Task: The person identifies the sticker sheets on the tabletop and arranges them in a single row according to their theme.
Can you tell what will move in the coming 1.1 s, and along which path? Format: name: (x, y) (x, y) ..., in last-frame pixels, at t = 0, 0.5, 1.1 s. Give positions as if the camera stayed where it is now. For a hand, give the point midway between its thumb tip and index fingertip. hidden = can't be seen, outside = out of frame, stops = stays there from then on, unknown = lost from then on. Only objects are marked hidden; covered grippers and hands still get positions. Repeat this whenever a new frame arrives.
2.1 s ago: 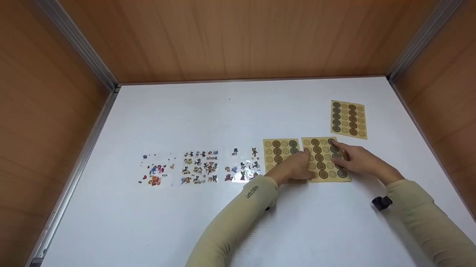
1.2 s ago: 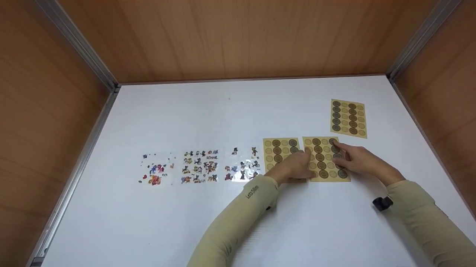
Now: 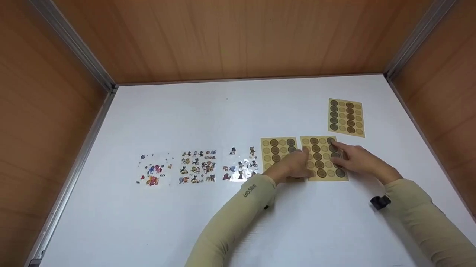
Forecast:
left hand: (306, 160) (314, 152) (327, 127)
right hand: (328, 151) (332, 153) (349, 129)

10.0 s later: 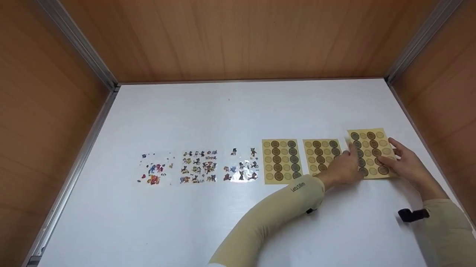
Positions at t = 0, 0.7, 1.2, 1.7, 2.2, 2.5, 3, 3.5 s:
left hand: (353, 157) (350, 161) (349, 162) (351, 168) stops
right hand: (379, 146) (377, 151) (376, 152) (376, 154) (376, 157) stops

